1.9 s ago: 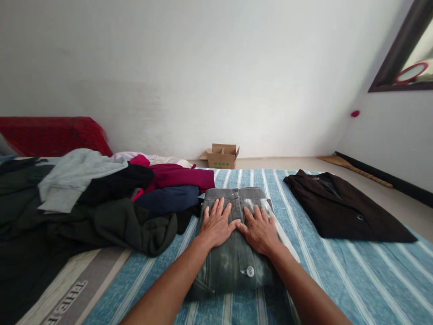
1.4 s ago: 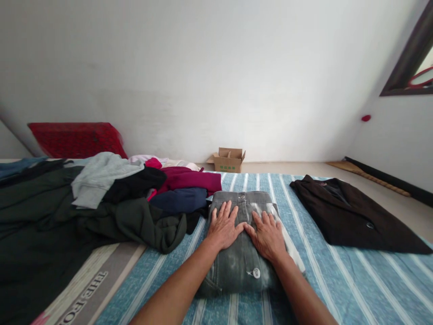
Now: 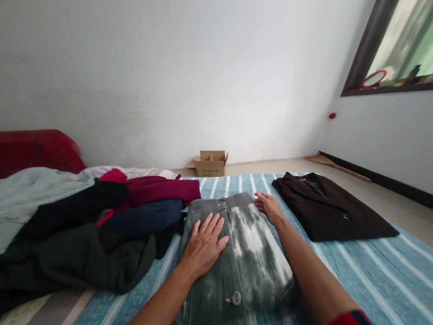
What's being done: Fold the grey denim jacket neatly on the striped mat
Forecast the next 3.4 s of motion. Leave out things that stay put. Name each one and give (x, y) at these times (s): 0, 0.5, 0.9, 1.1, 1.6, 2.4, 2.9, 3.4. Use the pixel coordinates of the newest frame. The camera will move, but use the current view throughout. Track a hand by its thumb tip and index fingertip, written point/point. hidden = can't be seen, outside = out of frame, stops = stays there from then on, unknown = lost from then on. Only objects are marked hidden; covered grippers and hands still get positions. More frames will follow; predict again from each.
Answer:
grey tie-dye denim jacket: (232, 253) (233, 256) (232, 257) (233, 257) (232, 243) (247, 302) stops
left hand: (225, 238)/(225, 221) (212, 229)/(210, 213) (197, 231)/(189, 238) (201, 226)/(193, 235) (201, 209)/(201, 205) outside (181, 281)/(178, 275) (209, 225)/(201, 229)
right hand: (256, 195)/(254, 198) (253, 204)/(260, 210) (250, 212)/(258, 218) (250, 210)/(260, 213) (252, 196)/(257, 190) (338, 316)/(332, 307) (330, 316)/(322, 308) outside

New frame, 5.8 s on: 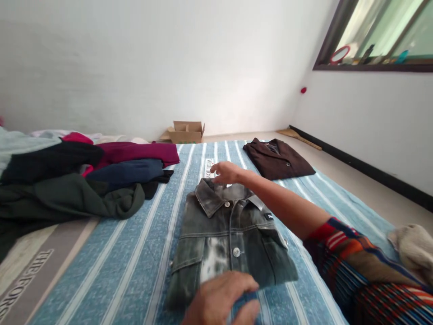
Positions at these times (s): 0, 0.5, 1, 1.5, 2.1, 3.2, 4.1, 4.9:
left hand: (255, 293)/(264, 281) (247, 261)/(253, 243) (260, 254)/(268, 244) (261, 254)/(274, 245) (269, 269)/(271, 258) (237, 250)/(243, 243) (235, 229)/(234, 218) (232, 231)/(235, 208)
right hand: (216, 179)/(215, 178) (265, 254)/(264, 237) (284, 262)/(276, 252) (290, 240)/(287, 235) (272, 250)/(273, 239) (288, 235)/(286, 229) (253, 203)/(249, 201) (237, 200)/(235, 200)

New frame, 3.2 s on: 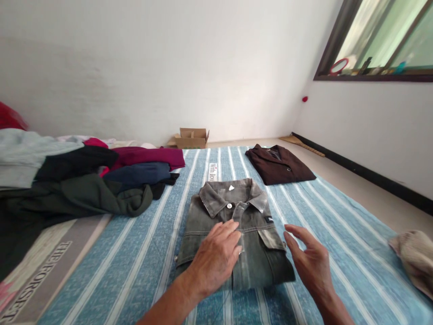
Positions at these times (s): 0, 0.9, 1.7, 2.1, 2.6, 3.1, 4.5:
grey tie-dye denim jacket: (234, 233) (234, 233) (234, 233) (233, 233) (231, 238) (226, 240) (229, 230)
left hand: (237, 247)/(244, 241) (236, 228)/(235, 218) (233, 231)/(237, 209) (235, 230)/(237, 213) (236, 233)/(237, 217) (189, 206)/(191, 208) (202, 191)/(204, 186)
right hand: (287, 234)/(285, 230) (254, 205)/(250, 203) (239, 202)/(237, 202) (267, 192)/(266, 193) (246, 209)/(245, 204) (246, 213)/(245, 205) (255, 189)/(256, 195)

